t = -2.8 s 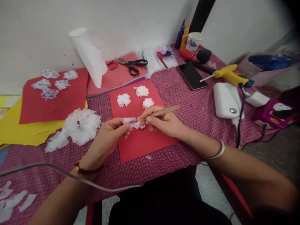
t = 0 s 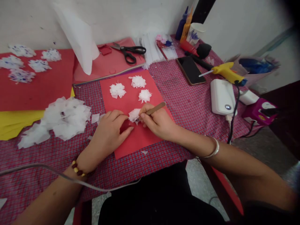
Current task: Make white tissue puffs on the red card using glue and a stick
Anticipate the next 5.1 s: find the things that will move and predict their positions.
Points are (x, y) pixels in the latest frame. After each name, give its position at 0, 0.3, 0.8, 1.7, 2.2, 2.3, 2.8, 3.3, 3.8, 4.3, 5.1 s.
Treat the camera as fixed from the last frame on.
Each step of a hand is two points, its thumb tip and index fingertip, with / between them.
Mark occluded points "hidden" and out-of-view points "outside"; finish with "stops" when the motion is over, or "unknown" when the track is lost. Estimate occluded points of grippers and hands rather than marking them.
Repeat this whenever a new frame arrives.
wooden craft stick: (152, 111) (153, 110) (159, 106) (158, 100) (158, 99) (159, 99) (155, 111) (155, 109) (158, 102) (168, 91) (157, 96)
small white tissue piece: hidden hidden hidden hidden (94, 114) (90, 108) (121, 119) (124, 122) (126, 113) (139, 108) (144, 117)
left hand: (132, 126)/(130, 121) (132, 127)/(129, 120) (132, 127)/(130, 121) (87, 113)/(91, 115) (93, 116)/(92, 121) (91, 110)/(89, 113) (125, 123)/(125, 122) (122, 130)/(129, 117) (126, 111)/(127, 111) (136, 107)/(141, 102) (134, 123)/(136, 125)
right hand: (141, 114)/(141, 119) (141, 114)/(142, 119) (145, 109)/(145, 114) (148, 101)/(148, 106) (148, 101)/(149, 105) (147, 100)/(148, 105) (141, 115)/(136, 117) (141, 113)/(137, 116) (143, 107)/(141, 105) (154, 97)/(149, 95) (147, 99)/(151, 103)

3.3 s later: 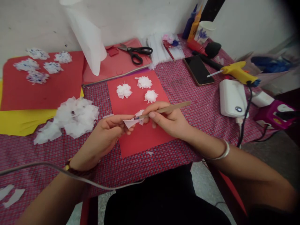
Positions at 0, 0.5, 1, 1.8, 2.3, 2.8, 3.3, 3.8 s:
wooden craft stick: (163, 111) (165, 104) (176, 93) (164, 97) (158, 105) (154, 112) (167, 95) (165, 98)
small white tissue piece: (131, 122) (133, 113) (147, 109) (150, 117) (142, 116) hidden hidden hidden
small white tissue piece: hidden hidden hidden hidden hidden hidden (109, 119) (109, 112)
left hand: (129, 130)/(135, 118) (133, 112)/(134, 111) (143, 108)/(148, 103) (140, 123)/(141, 125) (137, 118)/(136, 119) (138, 115)/(137, 120) (100, 106)/(100, 107) (110, 112)/(103, 113)
right hand: (148, 114)/(144, 117) (151, 108)/(148, 106) (162, 99)/(157, 96) (153, 100)/(157, 104) (148, 113)/(147, 116) (146, 118)/(144, 120) (157, 97)/(159, 102) (154, 98)/(156, 103)

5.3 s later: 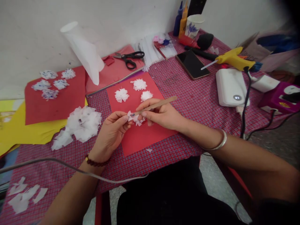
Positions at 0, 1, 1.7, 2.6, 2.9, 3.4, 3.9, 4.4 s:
wooden craft stick: (155, 106) (157, 96) (153, 106) (157, 99) (159, 100) (157, 110) (158, 111) (154, 116)
small white tissue piece: (132, 116) (147, 118) (140, 117) hidden hidden hidden hidden hidden
small white tissue piece: (114, 123) (114, 123) hidden (110, 122) (124, 117) (126, 117) (126, 116) (138, 118)
left hand: (129, 117)/(126, 116) (144, 125)/(136, 127) (136, 116)/(132, 123) (112, 128)/(109, 124) (122, 119)/(118, 115) (126, 118)/(127, 117) (129, 116)/(127, 116) (137, 125)/(136, 116)
right hand: (141, 114)/(137, 112) (148, 102)/(150, 105) (145, 114)/(145, 117) (149, 103)/(150, 108) (147, 104)/(144, 105) (144, 112)/(141, 111) (141, 114)/(137, 115) (140, 119)/(142, 121)

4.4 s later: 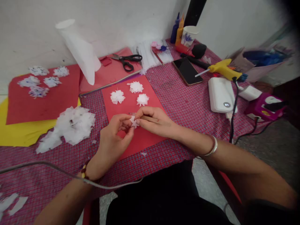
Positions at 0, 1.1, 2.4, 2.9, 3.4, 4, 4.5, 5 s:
wooden craft stick: (150, 119) (152, 120) (153, 108) (156, 108) (154, 108) (158, 99) (157, 101) (149, 110)
small white tissue piece: (134, 121) (132, 122) (130, 121) (127, 122) (126, 119) (145, 118) (140, 117) hidden
left hand: (133, 128)/(131, 119) (136, 126)/(133, 128) (126, 122)/(124, 119) (128, 121)/(125, 120) (126, 119)/(124, 115) (139, 127)/(137, 121) (136, 117)/(133, 121) (136, 117)/(133, 122)
right hand: (136, 122)/(137, 124) (135, 121)/(136, 121) (139, 110)/(136, 113) (137, 116)/(136, 115) (138, 112)/(135, 114) (147, 97)/(149, 108) (144, 105)/(146, 113) (139, 116)/(140, 120)

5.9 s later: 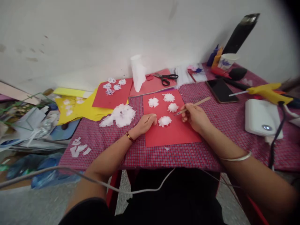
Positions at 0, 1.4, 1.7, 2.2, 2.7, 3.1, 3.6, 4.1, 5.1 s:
wooden craft stick: (194, 105) (193, 105) (197, 106) (204, 118) (215, 117) (216, 126) (211, 128) (214, 127) (213, 111)
small white tissue piece: hidden (137, 110) (171, 114) (184, 120) (183, 118) (184, 117) (184, 116) (183, 116) (188, 108)
small white tissue piece: hidden (138, 116) (169, 121) (179, 128) (181, 130) stops
left hand: (155, 114)/(154, 125) (138, 111)/(134, 114) (173, 115)/(168, 115) (185, 120)/(180, 122) (187, 120)/(180, 121) (188, 119)/(183, 119) (187, 118)/(183, 118) (181, 117)/(183, 119) unknown
right hand: (185, 103)/(183, 109) (184, 103)/(180, 110) (185, 103)/(182, 108) (185, 116)/(189, 120) (199, 111)/(197, 114) (200, 119)/(196, 122) (196, 122)/(192, 124) (199, 121)/(196, 123) (199, 106)/(195, 109)

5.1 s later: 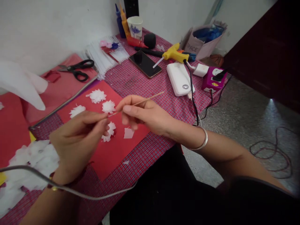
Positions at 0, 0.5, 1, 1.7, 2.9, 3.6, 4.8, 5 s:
wooden craft stick: (138, 103) (129, 104) (126, 112) (127, 112) (137, 100) (136, 98) (133, 102) (132, 104)
small white tissue piece: (107, 116) (115, 126) (112, 128) hidden hidden hidden hidden hidden
small white tissue piece: (129, 133) (129, 133) (129, 133) (129, 133) (110, 122) (108, 119) (122, 121) (121, 123)
right hand: (120, 105)/(118, 112) (117, 110)/(119, 115) (117, 120)/(118, 125) (117, 118)/(117, 121) (121, 105)/(123, 109) (121, 101)/(121, 107) (125, 110)/(124, 110) (124, 115)/(122, 116)

